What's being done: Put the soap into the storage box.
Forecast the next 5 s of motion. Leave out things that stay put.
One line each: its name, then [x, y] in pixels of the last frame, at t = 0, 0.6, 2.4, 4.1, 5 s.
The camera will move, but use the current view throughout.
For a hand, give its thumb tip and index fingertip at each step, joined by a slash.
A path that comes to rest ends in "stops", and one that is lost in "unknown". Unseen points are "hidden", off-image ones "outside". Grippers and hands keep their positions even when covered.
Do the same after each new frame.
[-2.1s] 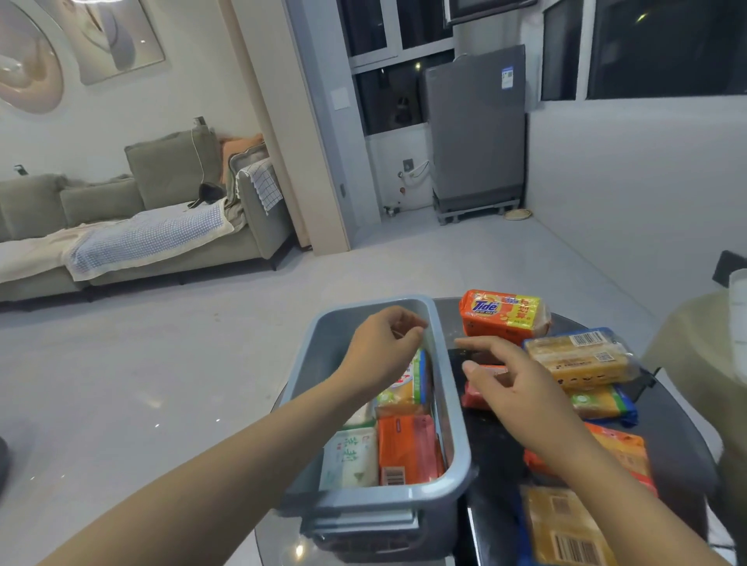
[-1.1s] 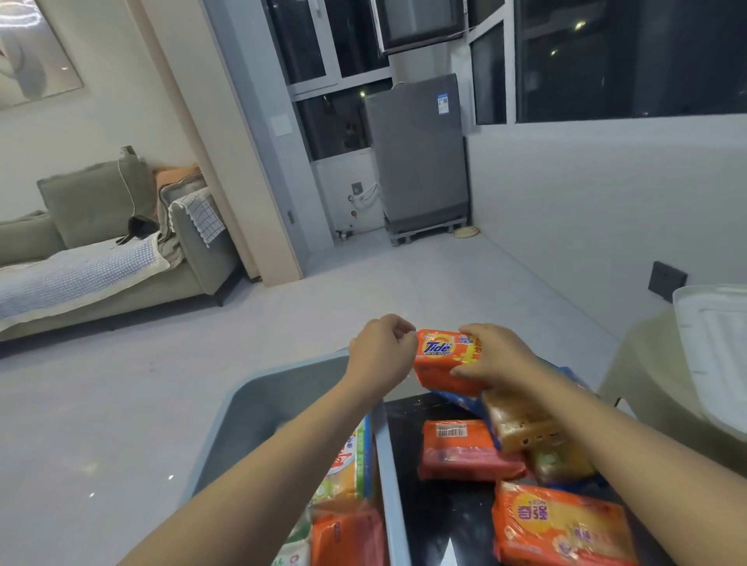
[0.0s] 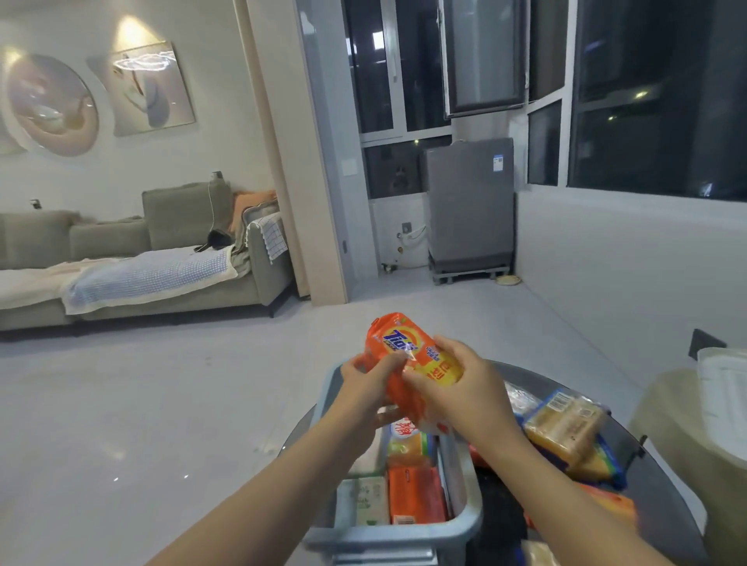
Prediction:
orange Tide soap pack: [411, 364] [419, 411] stops
yellow soap in clear and blue wrapper: [565, 426] [565, 426] [578, 426] [516, 366] [518, 444]
left hand: [406, 355]/[388, 356] [410, 393]/[409, 407] [554, 401]/[558, 403] [505, 370]/[493, 371] [521, 468]/[481, 441]
right hand: [406, 368]/[431, 329] [441, 412]/[441, 373] [589, 431]/[580, 444] [526, 361]/[515, 359] [539, 435]/[516, 427]

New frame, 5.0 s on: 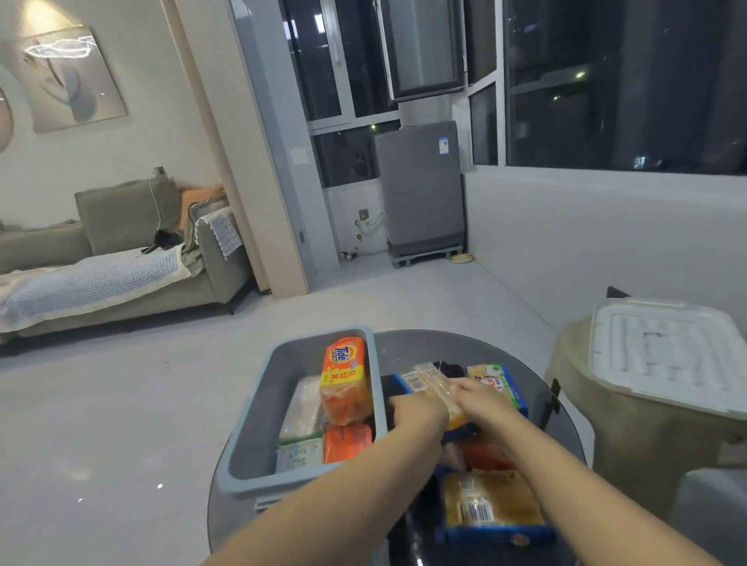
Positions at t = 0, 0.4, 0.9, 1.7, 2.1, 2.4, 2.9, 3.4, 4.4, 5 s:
yellow soap in clear and blue wrapper: [433, 393] [427, 425] [425, 426] [435, 358] [349, 313] [281, 335] [288, 363] [296, 389] [288, 390] [291, 373]
soap in clear and blue wrapper: hidden hidden hidden hidden hidden hidden [290, 422] [290, 430] [287, 437] [290, 416]
left hand: [436, 413]/[406, 396] [428, 437]/[422, 425] [434, 436]/[428, 421] [426, 373]/[414, 340] [337, 333]/[333, 290] [267, 353]/[270, 317] [274, 382]/[283, 356] [273, 395]/[277, 371] [256, 396]/[253, 374] [255, 396]/[252, 375]
right hand: [452, 384]/[435, 381] [442, 418]/[432, 413] [437, 421]/[430, 408] [450, 361]/[442, 339] [363, 321]/[362, 296] [290, 340]/[289, 319] [295, 365]/[298, 349] [300, 375]/[308, 385] [298, 433]/[295, 387] [296, 413]/[296, 367]

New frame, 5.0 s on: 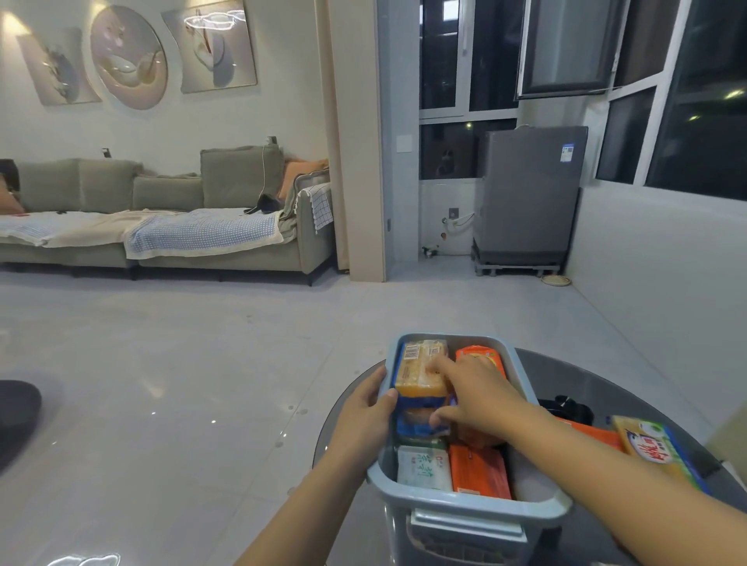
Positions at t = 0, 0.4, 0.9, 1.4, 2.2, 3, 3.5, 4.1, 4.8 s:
orange and yellow soap pack: [729, 544] [729, 544] [729, 544] [698, 529] [645, 494] [586, 498] [589, 499] [696, 486] [561, 401]
red-orange soap pack with barcode: [596, 436] [596, 436] [596, 436] [596, 436] [596, 436] [573, 439] [584, 435] [711, 402] [612, 387]
left hand: [392, 387]/[384, 362] [409, 375]/[405, 348] [617, 425]/[644, 402] [645, 479]/[633, 454] [628, 475]/[583, 442] [562, 475]/[533, 467] [563, 476]/[535, 472] [650, 459]/[621, 446] [500, 360]/[501, 367]
right hand: [425, 416]/[427, 365] [462, 406]/[459, 365] [669, 439]/[651, 422] [712, 515]/[705, 487] [675, 505]/[671, 486] [570, 446]/[571, 419] [569, 442]/[585, 413] [701, 389]/[700, 379] [618, 371]/[591, 372]

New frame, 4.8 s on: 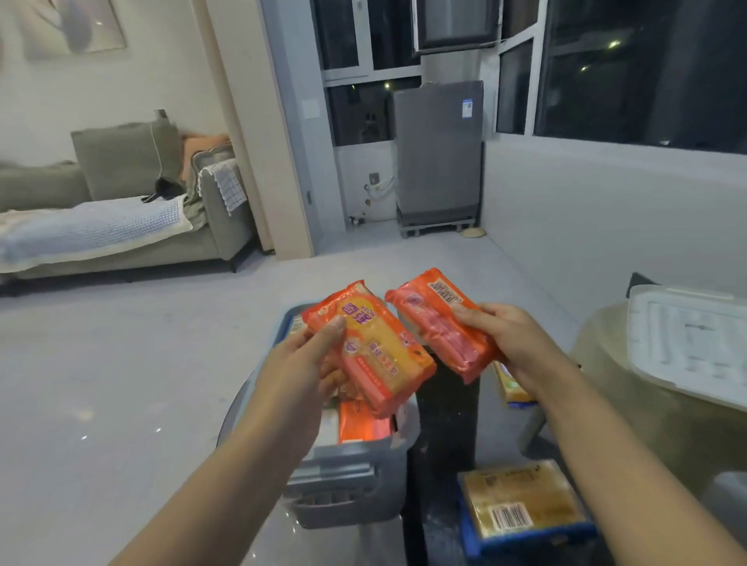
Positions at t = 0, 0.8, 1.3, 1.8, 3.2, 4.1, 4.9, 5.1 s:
orange and yellow soap pack: [369, 347] [367, 413] [366, 417] [365, 430] hidden hidden hidden hidden
red-orange soap pack with barcode: [444, 323] [394, 337] [393, 344] [365, 366] [369, 405] stops
yellow soap in clear and blue wrapper: [522, 506] [522, 506] [522, 506] [522, 506] [522, 506] [522, 506] [528, 506] [535, 499]
left hand: [344, 317]/[351, 324] [364, 396]/[364, 396] [360, 381]/[351, 406] [344, 329]/[346, 339] [360, 392]/[353, 401] [510, 395]/[510, 385] [522, 515]/[491, 483] [528, 502]/[500, 459]
right hand: [450, 309]/[443, 313] [394, 318]/[399, 320] [391, 322]/[400, 325] [371, 342]/[371, 329] [385, 355]/[378, 349] [499, 408]/[493, 399] [541, 517]/[532, 468] [538, 495]/[531, 462]

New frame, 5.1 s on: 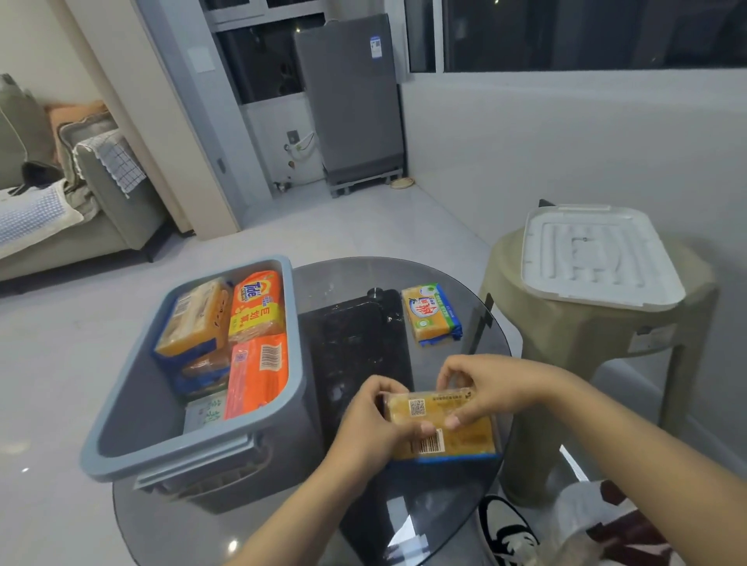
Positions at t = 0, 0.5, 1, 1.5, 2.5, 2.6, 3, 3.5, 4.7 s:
yellow soap in clear and blue wrapper: [441, 426] [482, 347] [463, 304] [466, 292] [281, 294] [275, 298] [273, 305] [271, 309] [182, 390]
yellow, green and blue soap pack: [431, 313] [428, 304] [425, 313] [426, 298] [192, 338] [180, 359] [198, 388] [219, 395] hidden
left hand: [432, 431]/[407, 398] [424, 305]/[420, 306] [419, 308]/[422, 314] [425, 289]/[408, 290] [182, 306]/[192, 328] [176, 322]/[178, 351] [187, 348]/[165, 330] [212, 374]/[206, 367] [151, 363]/[141, 380]
right hand: [438, 423]/[434, 393] [477, 334]/[488, 348] [465, 288]/[457, 300] [470, 267]/[454, 277] [271, 270]/[257, 276] [264, 274]/[253, 278] [260, 279]/[251, 284] [262, 283]/[251, 290] [188, 368]/[224, 388]

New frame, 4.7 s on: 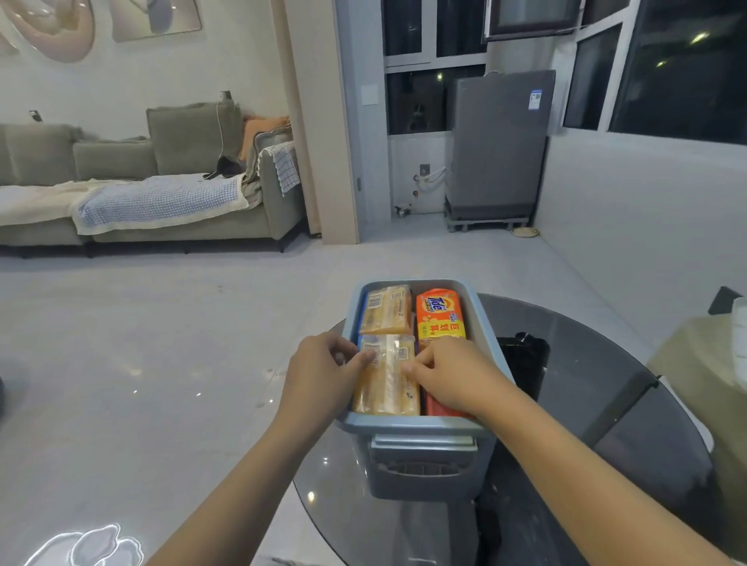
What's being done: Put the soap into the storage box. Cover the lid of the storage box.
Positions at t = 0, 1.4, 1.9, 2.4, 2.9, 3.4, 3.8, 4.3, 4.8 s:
yellow soap in clear and blue wrapper: [386, 375] [525, 343] stops
blue-grey plastic storage box: [420, 387] [490, 373] [505, 361] [486, 350] [478, 360] stops
white plastic box lid: [740, 344] [740, 344] [740, 344] [740, 344] [740, 344] [740, 344] [740, 344] outside outside
left hand: [372, 343]/[362, 354] [439, 352]/[419, 340] [445, 325]/[441, 336] [458, 334]/[446, 334] [477, 349]/[467, 350] [553, 381]/[543, 392] [662, 397]/[664, 409] [720, 409]/[741, 423] [698, 297]/[705, 295]
right hand: [399, 357]/[416, 385] [543, 357]/[574, 314] [567, 358]/[638, 342] [570, 336]/[572, 316] [588, 319]/[563, 318] [619, 348]/[599, 336] outside outside outside

